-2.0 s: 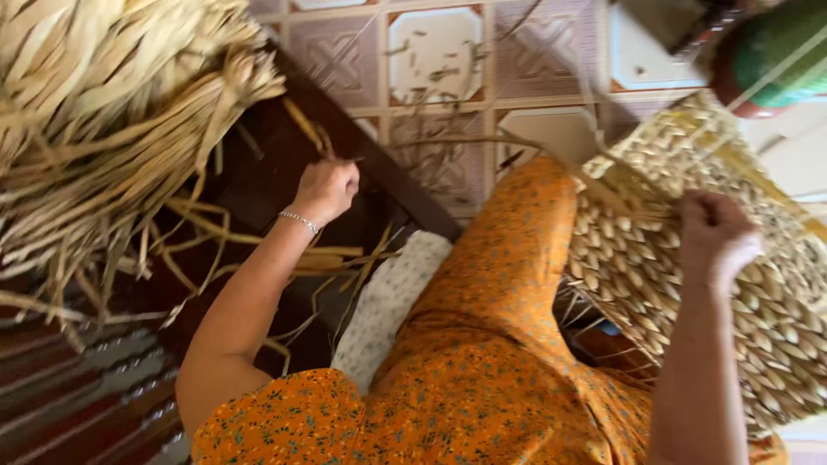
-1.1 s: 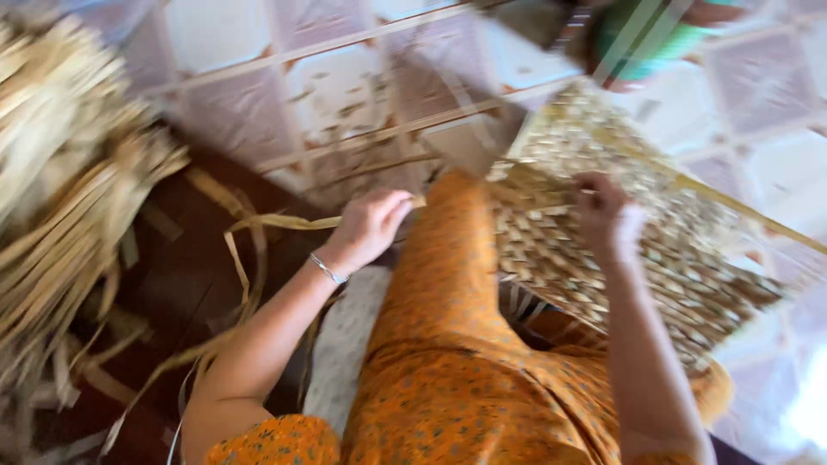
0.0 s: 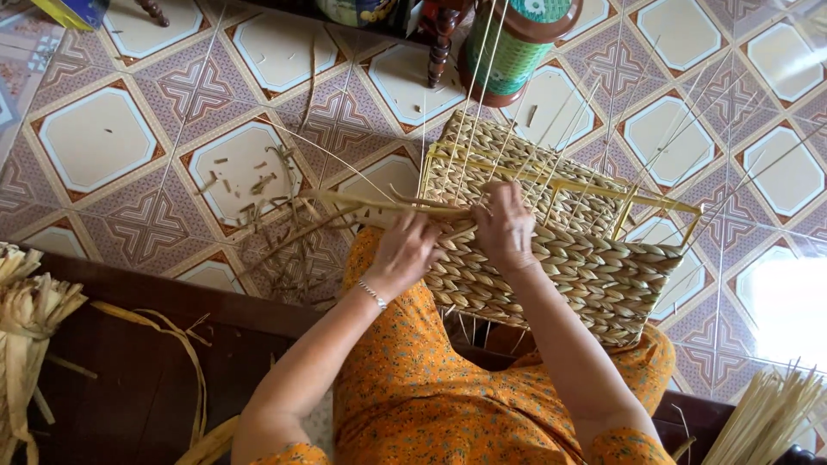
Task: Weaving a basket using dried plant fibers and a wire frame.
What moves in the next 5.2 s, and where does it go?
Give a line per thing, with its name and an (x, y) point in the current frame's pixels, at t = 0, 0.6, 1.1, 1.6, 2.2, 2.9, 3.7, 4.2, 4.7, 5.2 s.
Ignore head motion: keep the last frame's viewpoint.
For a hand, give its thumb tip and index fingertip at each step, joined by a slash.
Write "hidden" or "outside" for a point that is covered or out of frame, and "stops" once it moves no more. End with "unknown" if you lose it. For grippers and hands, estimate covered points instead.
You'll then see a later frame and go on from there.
long dried fiber strand: (388, 204) (407, 181) (437, 149) (427, 251) (376, 214) (389, 163) (327, 156) (318, 233) (238, 174) (319, 231)
dried fiber weaving strand: (349, 217) (371, 210) (345, 195) (348, 216) hidden hidden hidden hidden hidden hidden
left hand: (440, 241)/(439, 230) (452, 209)/(455, 204) (442, 170)/(443, 171) (432, 196)/(422, 169) (429, 252)/(418, 236) (435, 208)/(436, 211) (416, 205)/(420, 184) (417, 213)/(414, 201) (391, 187)/(392, 184) (423, 200)/(431, 189)
right hand: (475, 204)/(486, 188) (472, 208)/(471, 202) (473, 210)/(474, 205) (457, 217)/(458, 220) (454, 202)/(452, 199) (452, 214)/(455, 214) (438, 218)/(441, 214) (449, 201)/(458, 199) (427, 213)/(426, 212) (432, 200)/(435, 194)

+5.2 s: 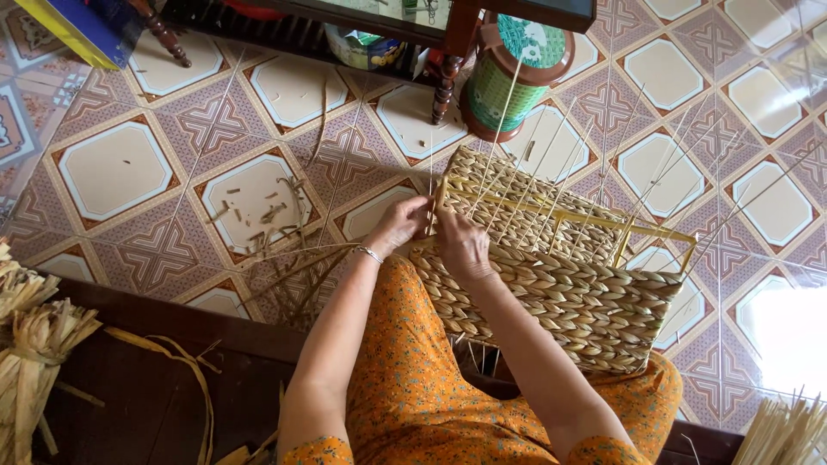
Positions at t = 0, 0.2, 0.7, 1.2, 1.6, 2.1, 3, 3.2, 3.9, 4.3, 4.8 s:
woven basket on wire frame: (552, 261) (553, 262) (549, 259) (537, 260) (513, 256) (520, 260) (539, 264) (541, 266) (538, 255) (481, 247) (443, 217)
long dried fiber strand: (329, 252) (371, 124) (330, 260) (371, 199) (379, 202) (377, 208) (379, 194) (369, 194) (358, 188) (372, 206) (332, 175)
dried fiber weaving strand: hidden hidden (362, 265) (401, 236) (385, 229) (389, 231) (401, 236) (391, 218) (415, 232) hidden hidden
tied bundle of thin sticks: (775, 435) (775, 435) (775, 435) (775, 435) (775, 435) (775, 435) (775, 435) (775, 435) (775, 435) (775, 435) outside
left hand: (428, 221)/(435, 210) (430, 216)/(438, 202) (411, 212)/(409, 214) (380, 195)/(373, 202) (349, 198)/(357, 199) (329, 207)/(346, 207) (358, 194)/(350, 210) (322, 201)/(343, 203) (419, 204)/(411, 205) (382, 226)/(381, 212) (345, 187)/(349, 173)
right hand: (436, 221)/(439, 214) (421, 228)/(432, 228) (579, 248)/(577, 241) (648, 305)/(656, 300) (640, 304)/(644, 298) (664, 271)/(667, 267) (673, 280)/(675, 282) (674, 281)/(677, 282) (719, 350)/(721, 348) outside outside

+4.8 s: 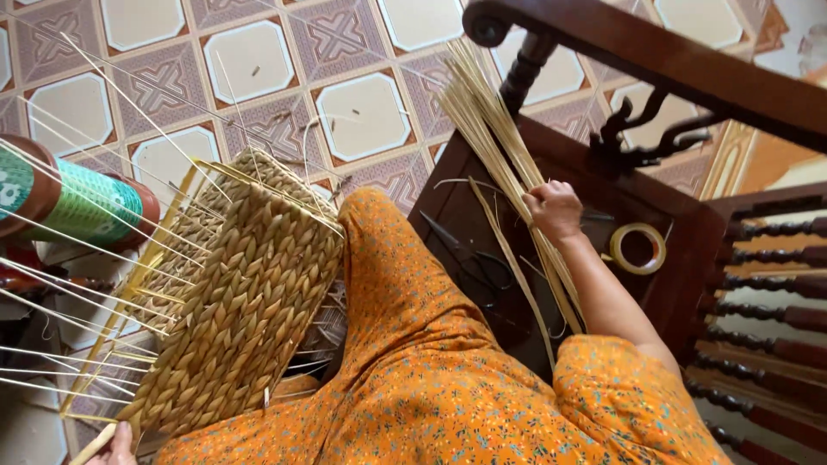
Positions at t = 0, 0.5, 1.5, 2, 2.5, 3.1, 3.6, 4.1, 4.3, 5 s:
woven basket on wire frame: (226, 294) (231, 288) (247, 268) stops
long dried fiber strand: (90, 447) (78, 441) (34, 422) (34, 422) (34, 422) (34, 422) (34, 422) (71, 452) (85, 464) outside
tied bundle of thin sticks: (523, 207) (543, 198) (455, 226) (507, 234) stops
single thin pale stick: hidden hidden (330, 246) (233, 299) (184, 363) (176, 433) (221, 392) (213, 431) outside outside
right hand: (526, 197)/(534, 197) (534, 204)/(539, 204) (488, 245)/(485, 235) (467, 237)/(456, 213) (355, 260)/(344, 258) (306, 278)/(304, 255) (274, 309)/(269, 314) (265, 337)/(263, 346) (230, 399)/(221, 400) (166, 439)/(164, 433)

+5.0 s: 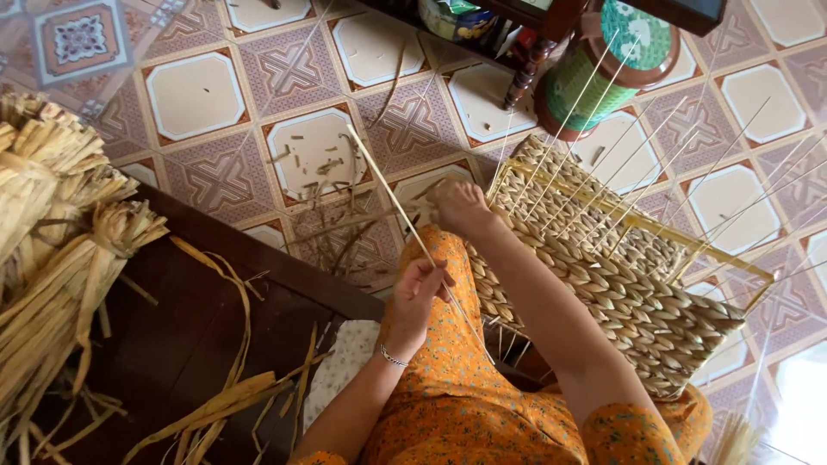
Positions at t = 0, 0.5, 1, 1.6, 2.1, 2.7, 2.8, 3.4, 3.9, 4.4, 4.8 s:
long dried fiber strand: (420, 194) (438, 122) (414, 187) (454, 139) (342, 118) (452, 203) (453, 200) (446, 159) (440, 189) (448, 195) (455, 191)
single thin pale stick: (420, 242) (468, 228) (441, 209) (483, 237) hidden hidden hidden (498, 203) (502, 191) stops
left hand: (437, 270)/(445, 268) (474, 227)/(470, 219) (460, 219)/(457, 223) (479, 210)/(481, 207) (475, 214)/(481, 201) (488, 218)/(493, 212) (487, 221)/(489, 219) (488, 202)/(491, 203) (497, 201)/(499, 202) (496, 199)/(501, 209) (495, 197)/(497, 203)
right hand: (437, 214)/(439, 210) (478, 175)/(477, 161) (464, 215)/(460, 199) (474, 201)/(475, 186) (408, 196)/(415, 183) (482, 200)/(482, 192) (478, 198)/(476, 191) (503, 199)/(510, 197) (530, 193)/(517, 196) (523, 197)/(508, 195) (513, 209)/(506, 204)

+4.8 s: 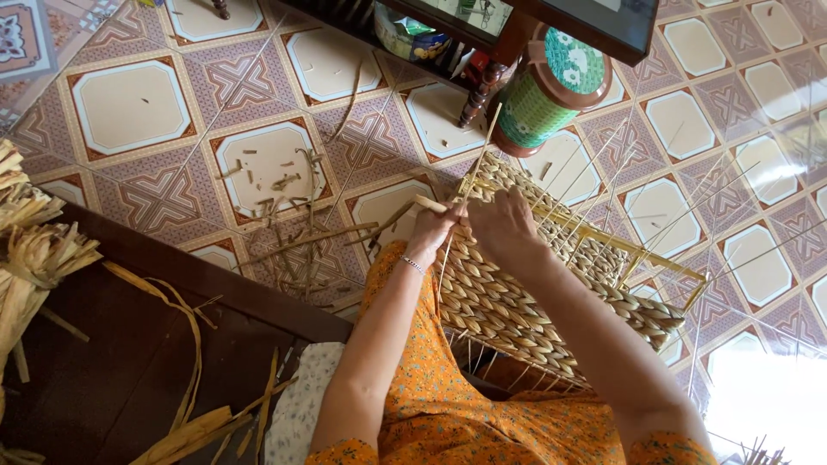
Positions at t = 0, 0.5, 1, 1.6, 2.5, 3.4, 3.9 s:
long dried fiber strand: (420, 201) (423, 197) (421, 199) (462, 180) (444, 166) (516, 140) (615, 259)
dried fiber weaving strand: hidden (519, 223) (506, 289) (557, 294) (547, 170) (524, 323) (526, 265)
single thin pale stick: (463, 204) (468, 203) (465, 204) (475, 202) (470, 199) (479, 192) (479, 192)
left hand: (459, 206)/(461, 211) (467, 207)/(467, 208) (459, 208)/(460, 219) (471, 218)/(474, 223) (476, 225)/(470, 227) (482, 205)/(485, 200) (475, 231)/(495, 226)
right hand: (476, 218)/(470, 213) (486, 255)/(476, 239) (526, 309)/(520, 302) (554, 285)/(554, 273) (482, 234)/(491, 215) (507, 256)/(513, 259) (557, 244)/(556, 249)

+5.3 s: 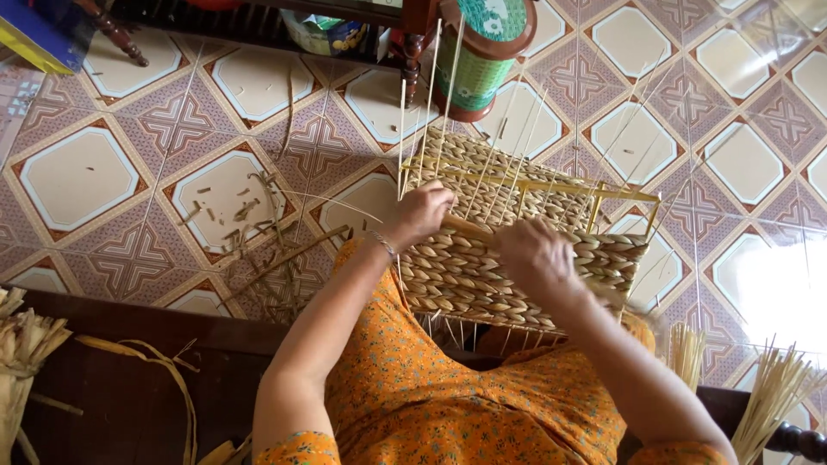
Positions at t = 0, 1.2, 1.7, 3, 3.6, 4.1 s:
long dried fiber strand: (543, 265) (501, 289) (503, 246) (472, 149) (578, 219) (571, 246)
dried fiber weaving strand: hidden (457, 100) (557, 242) (527, 316) (510, 252) (551, 307)
left hand: (444, 202)/(446, 209) (445, 205)/(446, 184) (463, 212)/(467, 217) (469, 209)/(474, 192) (477, 249)/(479, 238) (482, 226)/(480, 222)
right hand: (497, 234)/(502, 236) (478, 233)/(486, 229) (521, 237)/(525, 239) (492, 252)/(505, 239) (522, 209)/(528, 215) (508, 236)/(517, 238)

